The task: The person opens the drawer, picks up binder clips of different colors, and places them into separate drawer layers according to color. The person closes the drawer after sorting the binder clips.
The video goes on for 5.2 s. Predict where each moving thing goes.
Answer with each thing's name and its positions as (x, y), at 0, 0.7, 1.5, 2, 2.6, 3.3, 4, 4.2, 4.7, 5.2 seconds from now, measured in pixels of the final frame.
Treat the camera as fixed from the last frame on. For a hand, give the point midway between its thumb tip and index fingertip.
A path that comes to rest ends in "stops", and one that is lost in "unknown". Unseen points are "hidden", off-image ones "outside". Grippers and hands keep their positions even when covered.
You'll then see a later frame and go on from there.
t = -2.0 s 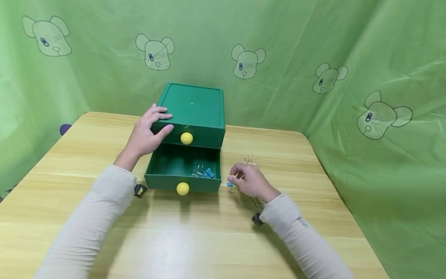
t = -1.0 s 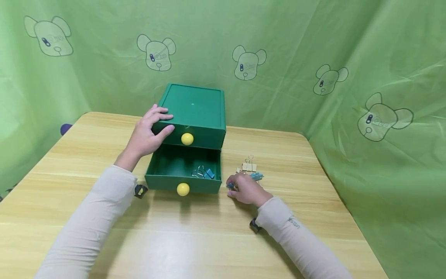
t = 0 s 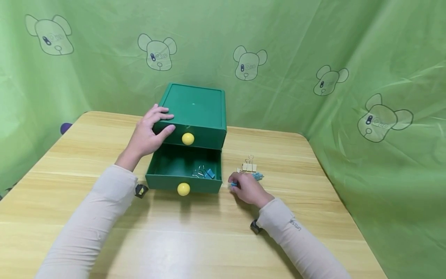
small blue binder clip: (233, 184) (233, 183) (231, 178) (230, 177) (228, 175) (228, 169) (229, 165) (227, 165) (220, 165) (212, 170)
right hand: (240, 185) (240, 184) (237, 179) (237, 178) (235, 177) (234, 171) (236, 166) (237, 167) (232, 170) (227, 172)

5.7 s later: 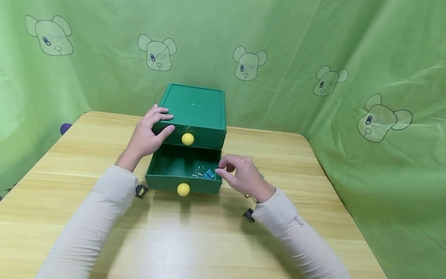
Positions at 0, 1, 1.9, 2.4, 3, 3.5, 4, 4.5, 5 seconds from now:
small blue binder clip: hidden (266, 202) (266, 202) (267, 200) (263, 200) (267, 198) (267, 194) (266, 191) (264, 190)
right hand: (229, 170) (260, 177) (274, 200) (278, 199) (272, 202) (276, 199) (275, 195) (274, 192) (272, 192)

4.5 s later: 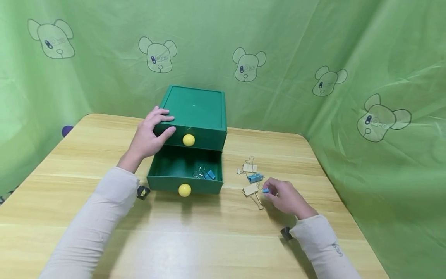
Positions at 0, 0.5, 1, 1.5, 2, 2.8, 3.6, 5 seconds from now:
small blue binder clip: (266, 191) (264, 190) (262, 189) (260, 187) (255, 186) (250, 186) (246, 183) (242, 181)
right hand: (274, 193) (273, 192) (271, 191) (269, 190) (262, 188) (258, 187) (255, 185) (250, 182)

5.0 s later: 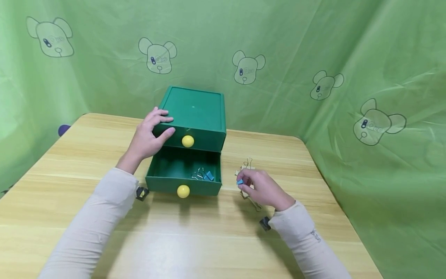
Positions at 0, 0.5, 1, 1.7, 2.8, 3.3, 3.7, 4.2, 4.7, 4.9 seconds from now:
small blue binder clip: (240, 182) (239, 178) (233, 174) (220, 169) hidden hidden hidden hidden hidden hidden
right hand: (248, 184) (247, 180) (242, 175) (230, 171) (219, 169) (235, 163) (251, 162) (259, 176) stops

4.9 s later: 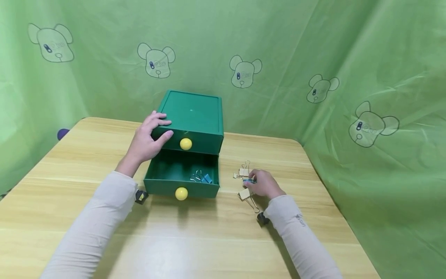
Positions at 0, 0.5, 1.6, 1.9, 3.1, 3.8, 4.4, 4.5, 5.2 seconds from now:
large blue binder clip: (249, 181) (250, 181) (249, 178) (249, 177) (244, 176) (241, 173) stops
right hand: (257, 180) (258, 179) (256, 178) (256, 178) (251, 175) (249, 173) stops

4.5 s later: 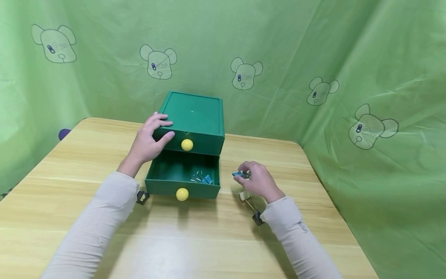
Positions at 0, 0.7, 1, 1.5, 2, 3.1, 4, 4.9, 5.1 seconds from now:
large blue binder clip: (240, 174) (239, 174) (238, 174) (237, 173) (235, 172) (222, 170) (212, 173) (219, 174) (219, 174)
green drawer with yellow knob: (183, 177) (183, 177) (183, 177) (183, 177) (183, 177) (183, 177) (183, 177) (186, 176) (188, 168)

